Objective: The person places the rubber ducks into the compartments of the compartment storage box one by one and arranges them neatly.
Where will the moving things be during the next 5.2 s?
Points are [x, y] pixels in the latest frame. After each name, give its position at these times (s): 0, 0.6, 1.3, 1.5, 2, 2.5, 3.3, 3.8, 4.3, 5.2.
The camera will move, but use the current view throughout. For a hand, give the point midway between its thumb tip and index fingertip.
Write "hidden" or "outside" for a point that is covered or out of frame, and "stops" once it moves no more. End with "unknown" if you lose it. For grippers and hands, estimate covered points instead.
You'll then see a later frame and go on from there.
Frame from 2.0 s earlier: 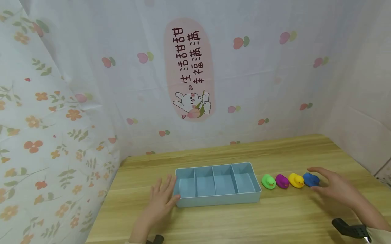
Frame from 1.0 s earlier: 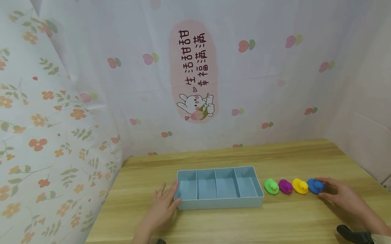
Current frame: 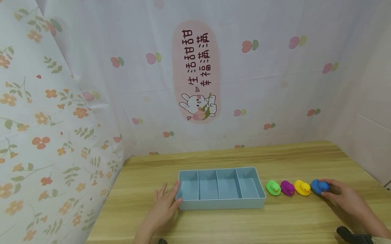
blue rubber duck: [320, 187] [318, 181] [309, 178] [305, 177] [295, 177] [283, 177] [267, 179] [258, 178] [251, 179] [235, 178]
right hand: [323, 185] [322, 180] [313, 177] [309, 177] [297, 177] [286, 178] [269, 181] [261, 179] [253, 180] [237, 178]

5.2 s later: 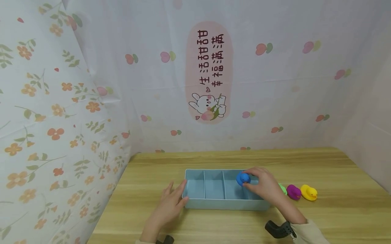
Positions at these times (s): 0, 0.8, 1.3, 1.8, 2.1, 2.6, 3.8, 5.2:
blue rubber duck: [243, 179] [230, 179] [220, 180] [207, 181] [199, 182] [195, 182] [194, 187] [195, 189]
right hand: [245, 180] [232, 180] [222, 181] [208, 183] [200, 183] [196, 184] [196, 189] [197, 181]

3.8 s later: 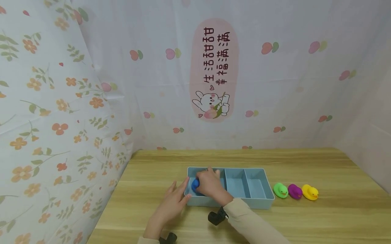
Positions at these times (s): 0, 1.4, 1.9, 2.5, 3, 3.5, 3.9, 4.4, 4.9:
right hand: [198, 187] [199, 179] [209, 177] [219, 176] [227, 176] [233, 175] [242, 175] [252, 176] [260, 176]

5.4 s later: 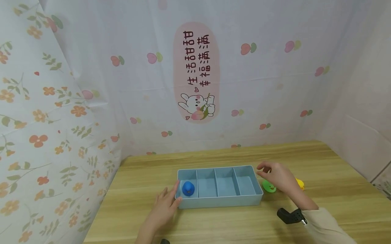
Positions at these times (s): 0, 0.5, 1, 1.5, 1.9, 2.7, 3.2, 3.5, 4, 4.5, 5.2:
yellow rubber duck: [299, 184] [299, 184] [299, 184] [299, 184] [299, 184] [296, 184] [297, 183] [296, 183] [298, 182] [298, 180] [290, 177]
right hand: [260, 173] [274, 174] [285, 175] [296, 178] [301, 178] [301, 186] [299, 186] [298, 186] [301, 185] [301, 182] [293, 179]

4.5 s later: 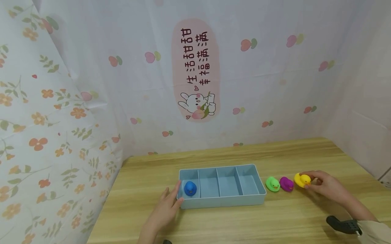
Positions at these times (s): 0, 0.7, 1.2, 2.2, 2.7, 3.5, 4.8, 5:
yellow rubber duck: [302, 180] [294, 176] [288, 175] [276, 174] [266, 176] [254, 176] [235, 175] [231, 175]
right hand: [305, 181] [297, 178] [291, 177] [278, 176] [270, 177] [256, 178] [238, 177] [234, 177]

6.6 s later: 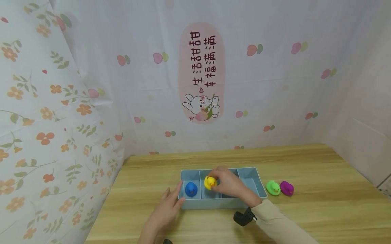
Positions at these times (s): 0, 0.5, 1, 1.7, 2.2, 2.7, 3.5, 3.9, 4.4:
right hand: [212, 185] [210, 188] [211, 190] [207, 188] [211, 183] [219, 179] [237, 178] [249, 178] [266, 180]

